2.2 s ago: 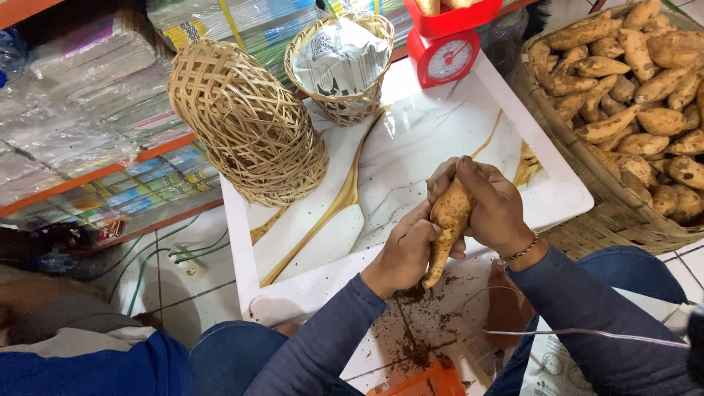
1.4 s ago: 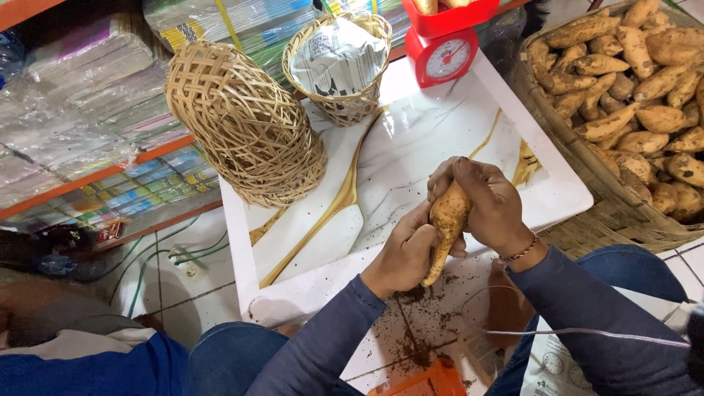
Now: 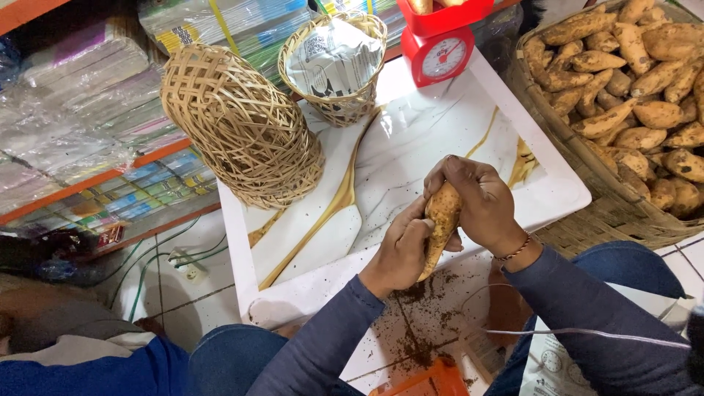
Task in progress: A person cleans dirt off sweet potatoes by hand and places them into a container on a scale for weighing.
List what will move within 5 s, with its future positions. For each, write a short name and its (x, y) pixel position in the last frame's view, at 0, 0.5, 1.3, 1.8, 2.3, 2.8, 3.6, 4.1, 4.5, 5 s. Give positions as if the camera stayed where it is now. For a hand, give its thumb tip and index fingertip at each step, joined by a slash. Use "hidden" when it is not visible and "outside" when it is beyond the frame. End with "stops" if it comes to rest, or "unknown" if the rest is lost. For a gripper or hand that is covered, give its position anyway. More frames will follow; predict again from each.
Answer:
left hand: (426, 225)/(450, 199) (431, 227)/(452, 194) (434, 231)/(456, 203) (435, 232)/(461, 205) (435, 233)/(455, 206) (434, 233)/(455, 205) (438, 239)/(458, 208) (439, 235)/(456, 202) stops
right hand: (452, 163)/(438, 194) (450, 164)/(440, 194) (448, 165)/(431, 190) (447, 165)/(431, 190) (445, 164)/(427, 190) (443, 163)/(427, 191) (446, 164)/(428, 192) (445, 169)/(435, 197) (443, 170)/(434, 197) (438, 172)/(433, 198)

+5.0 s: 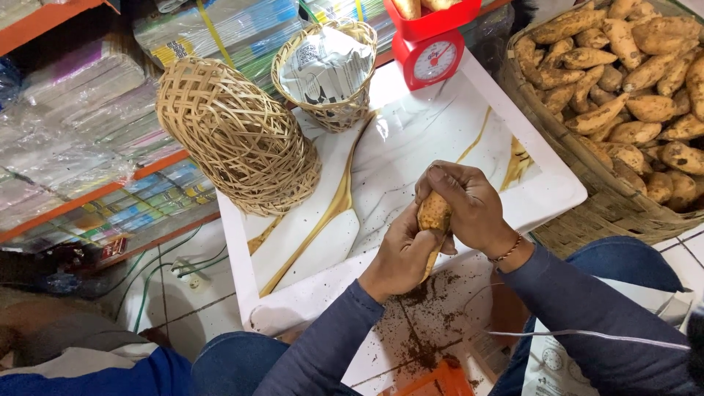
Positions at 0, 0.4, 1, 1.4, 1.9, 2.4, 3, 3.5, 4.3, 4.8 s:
left hand: (432, 236)/(445, 202) (432, 240)/(452, 213) (432, 233)/(452, 195) (431, 236)/(454, 197) (430, 234)/(449, 193) (434, 233)/(460, 218) (433, 231)/(453, 217) (438, 233)/(456, 221) stops
right hand: (433, 175)/(428, 201) (433, 188)/(425, 205) (445, 163)/(426, 195) stops

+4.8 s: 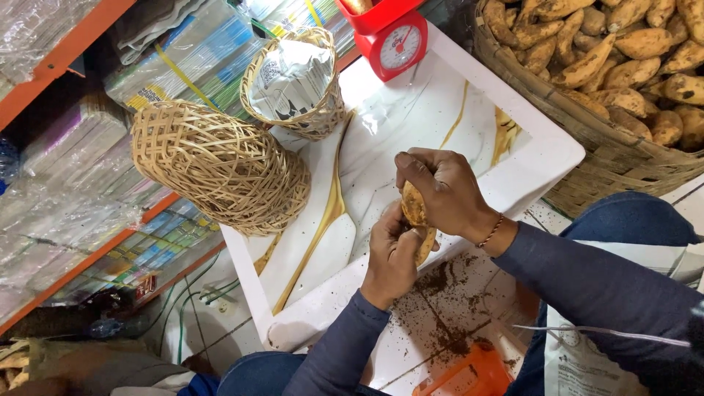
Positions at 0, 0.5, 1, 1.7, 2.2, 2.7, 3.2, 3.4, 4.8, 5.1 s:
left hand: (420, 232)/(432, 214) (420, 235)/(432, 215) (418, 234)/(435, 214) (419, 233)/(434, 196) (421, 237)/(433, 197) (414, 224)/(435, 209) stops
right hand: (403, 155)/(402, 193) (405, 152)/(402, 193) (407, 150)/(400, 189) (413, 146)/(406, 187) (415, 146)/(405, 185) (407, 149)/(398, 191) (398, 159)/(396, 202) (398, 161)/(397, 202) (402, 160)/(400, 204) (407, 154)/(400, 193)

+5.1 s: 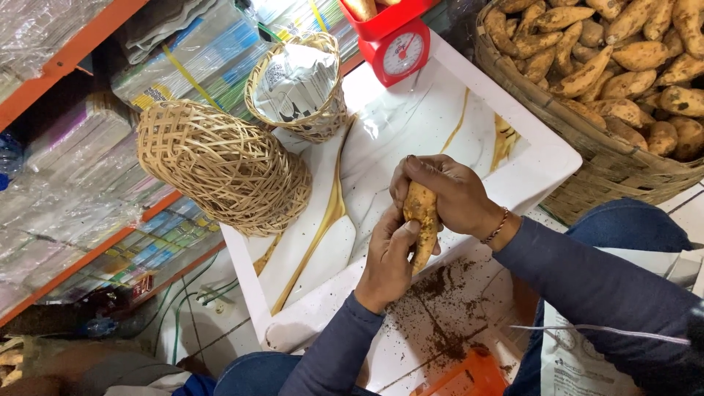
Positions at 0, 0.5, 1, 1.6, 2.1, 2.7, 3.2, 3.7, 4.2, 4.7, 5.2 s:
curved tapered sweet potato: (421, 219) (419, 222) (419, 227) (420, 229) (421, 231) (433, 217) (427, 208) (404, 197) (404, 197) (402, 206) (398, 213)
left hand: (414, 223)/(433, 214) (412, 226)/(429, 215) (408, 226)/(433, 213) (403, 227)/(429, 213) (410, 229)/(430, 225) (401, 221)/(418, 219) (406, 208)/(431, 202) (394, 209)/(415, 191) (395, 213)/(390, 177) (390, 213)/(401, 167) (385, 212)/(410, 195)
right hand: (409, 155)/(402, 193) (407, 164)/(404, 203) (405, 177)/(402, 214) (406, 179)/(400, 216) (407, 181)/(400, 222) (434, 146)/(418, 201) (425, 140)/(407, 189) (412, 210)/(373, 166) (415, 209)/(387, 176) (408, 188)/(366, 166) (397, 199)/(368, 180)

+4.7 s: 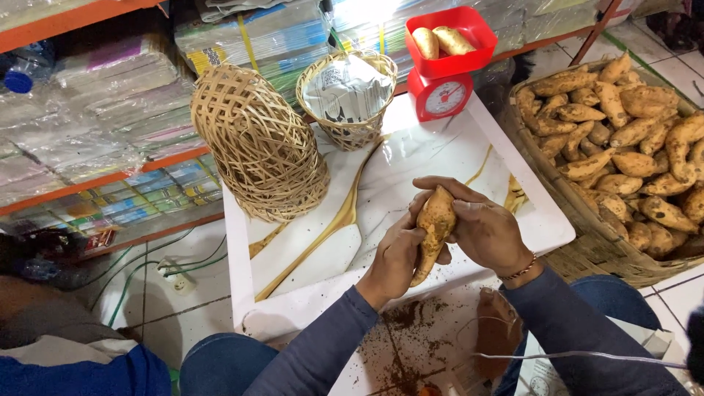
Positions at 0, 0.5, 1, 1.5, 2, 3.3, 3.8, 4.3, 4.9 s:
curved tapered sweet potato: (436, 225) (432, 230) (435, 233) (437, 235) (436, 234) (452, 223) (457, 233) (446, 242) (418, 241)
left hand: (421, 229)/(435, 191) (417, 226)/(441, 218) (429, 231)/(446, 193) (430, 235)/(451, 196) (430, 234)/(451, 201) (437, 231)/(459, 217) (422, 237)/(456, 268) (445, 264)/(451, 266) (392, 256)/(421, 295)
right hand: (456, 209)/(415, 180) (442, 216)/(415, 193) (442, 218)/(415, 195) (443, 216)/(417, 195) (444, 216)/(416, 196) (474, 179)/(449, 170) (474, 208)/(457, 206) (464, 203)/(453, 209) (412, 255)/(401, 218)

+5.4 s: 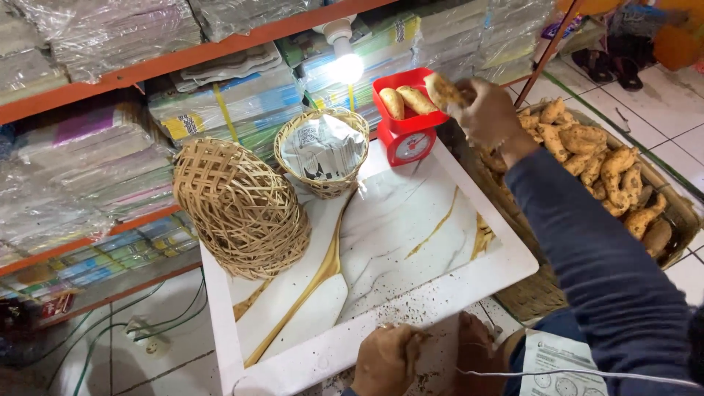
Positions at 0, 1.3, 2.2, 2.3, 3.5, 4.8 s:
short plump sweet potato: hidden hidden hidden (544, 196) (442, 294) (446, 320)
left hand: (418, 332)/(421, 342) (419, 347)/(396, 335) (412, 339)/(405, 328) (416, 338)/(407, 329) (427, 320)/(430, 274) (407, 302)/(445, 335)
right hand: (451, 109)/(455, 94) (567, 102)/(567, 127) (538, 204)/(538, 189) (526, 201)/(538, 187) (436, 307)/(431, 267) (425, 313)/(432, 303)

